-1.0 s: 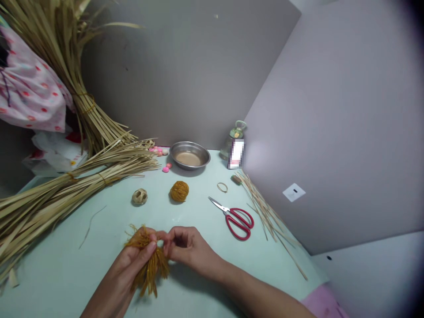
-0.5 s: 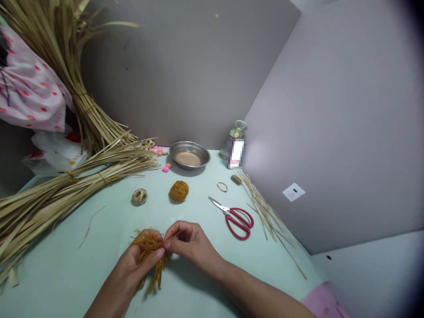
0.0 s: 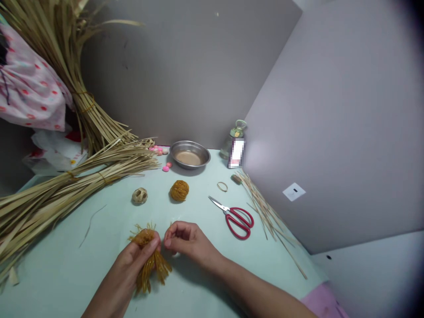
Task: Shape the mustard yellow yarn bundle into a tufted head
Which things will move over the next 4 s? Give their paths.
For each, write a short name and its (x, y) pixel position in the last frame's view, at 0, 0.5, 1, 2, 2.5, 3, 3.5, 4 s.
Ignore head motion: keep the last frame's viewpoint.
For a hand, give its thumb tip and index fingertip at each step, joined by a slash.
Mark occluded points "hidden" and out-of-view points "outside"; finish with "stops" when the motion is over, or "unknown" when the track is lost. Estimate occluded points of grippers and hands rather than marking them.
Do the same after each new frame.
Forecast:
left hand: (160, 236)/(161, 237) (163, 240)/(166, 242) (162, 239)/(164, 240) (163, 238)/(166, 239) (158, 236)/(164, 227) (164, 242)/(164, 240) (161, 238)/(160, 248) (160, 236)/(159, 243)
right hand: (163, 242)/(167, 243) (165, 237)/(174, 256) (164, 241)/(170, 259) (161, 253)/(166, 249) (166, 255)/(167, 252) (169, 227)/(168, 237) (154, 271)/(163, 247) (154, 268)/(165, 246)

